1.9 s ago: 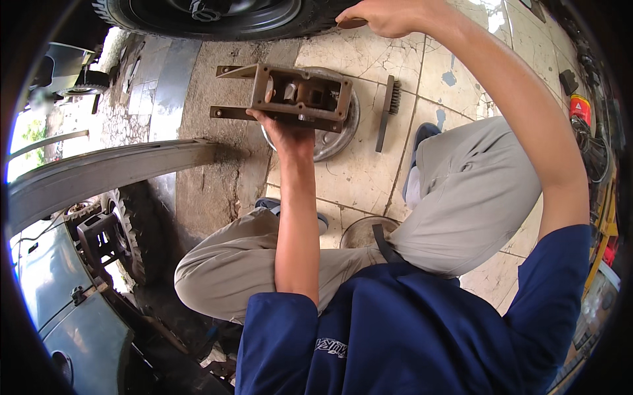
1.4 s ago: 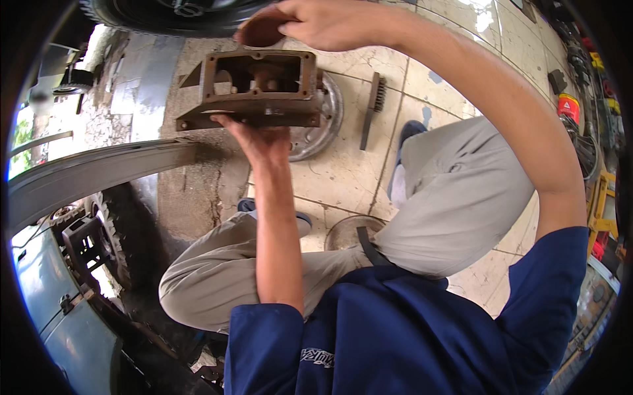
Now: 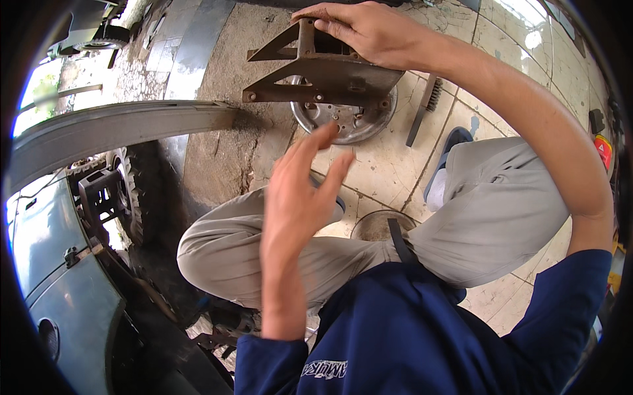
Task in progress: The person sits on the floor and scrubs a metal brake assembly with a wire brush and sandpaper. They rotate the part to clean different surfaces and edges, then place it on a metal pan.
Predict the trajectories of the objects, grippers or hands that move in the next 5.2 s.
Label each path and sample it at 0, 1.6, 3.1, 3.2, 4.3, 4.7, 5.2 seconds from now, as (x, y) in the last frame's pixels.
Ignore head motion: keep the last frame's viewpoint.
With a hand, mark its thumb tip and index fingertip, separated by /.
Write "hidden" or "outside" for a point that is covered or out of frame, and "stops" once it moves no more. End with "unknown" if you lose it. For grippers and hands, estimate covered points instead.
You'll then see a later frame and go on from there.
rusty metal brake bracket assembly: (326, 69) (300, 85) (339, 55) (338, 57) (321, 59) stops
piece of sandpaper: (331, 32) (314, 32) outside outside (333, 18) (352, 3) (338, 28)
left hand: (329, 156)/(317, 126) (284, 87)/(286, 94) (312, 58)/(322, 50) (310, 58)/(319, 51) (300, 53)/(304, 61) (293, 64)/(296, 72) (300, 51)/(305, 63)
right hand: (312, 26)/(293, 14) (339, 72)/(298, 42) outside outside (360, 34)/(316, 8) (369, 17)/outside (364, 30)/(315, 5)

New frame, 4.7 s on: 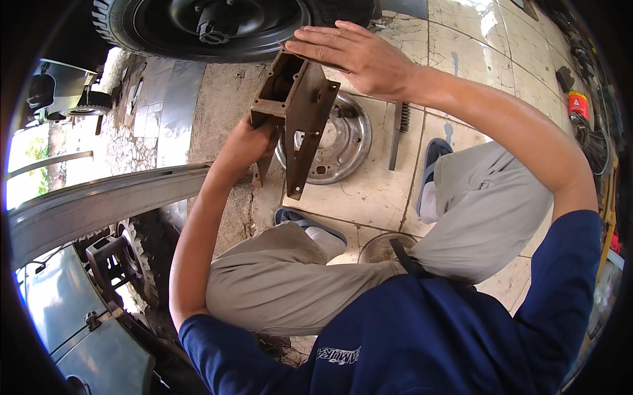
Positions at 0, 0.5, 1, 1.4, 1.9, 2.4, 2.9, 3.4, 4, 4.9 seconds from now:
rusty metal brake bracket assembly: (297, 111) (296, 111) (304, 90) (315, 75) (312, 82) (307, 92) (299, 98) (298, 98) (312, 109) (320, 103)
piece of sandpaper: (315, 58) (307, 83) (315, 51) (321, 49) (312, 69) (309, 55) (308, 60) (296, 78) (279, 114) hidden
left hand: (275, 121)/(279, 128) (279, 108)/(285, 119) (289, 76)/(294, 90) (298, 71)/(303, 78) (297, 80)/(301, 87) (289, 97)/(294, 103) (282, 106)/(288, 113) (282, 101)/(289, 110) (296, 116)/(300, 99) (301, 113)/(308, 94)
right hand: (331, 67)/(284, 59) (329, 79)/(283, 66) (336, 54)/(290, 41) (347, 49)/(301, 40) (340, 60)/(297, 53) (328, 56)/(291, 52) (325, 63)/(288, 53) (333, 66)/(285, 63) (298, 116)/(256, 109) (303, 80)/(278, 60)

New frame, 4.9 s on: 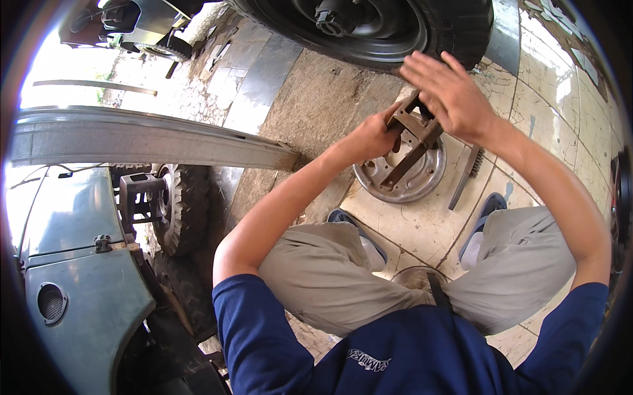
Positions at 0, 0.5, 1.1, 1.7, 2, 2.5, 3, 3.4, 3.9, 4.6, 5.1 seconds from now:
rusty metal brake bracket assembly: (417, 126) (414, 123) (404, 128) (407, 111) (406, 116) (406, 115) (409, 115) (409, 122) (406, 125) (413, 114) (407, 131)
piece of sandpaper: hidden hidden (388, 120) hidden hidden hidden (423, 69) (394, 114) hidden hidden hidden
left hand: (399, 129)/(408, 114) (399, 124)/(407, 108) (390, 119)/(394, 118) (392, 116)/(394, 118) (387, 116)/(389, 107) (392, 114)/(395, 115) (391, 121)/(393, 121) (392, 126)/(394, 122) (391, 126)/(397, 116) (399, 111)/(407, 107) (401, 129)/(409, 113)
right hand: (418, 103)/(399, 75) (418, 111)/(397, 83) (406, 132)/(380, 106) (424, 88)/(407, 60) (409, 113)/(385, 89) (416, 106)/(395, 80) (421, 86)/(401, 62) (404, 121)/(376, 102) (410, 112)/(387, 86) (422, 95)/(405, 69) (404, 144)/(381, 118)

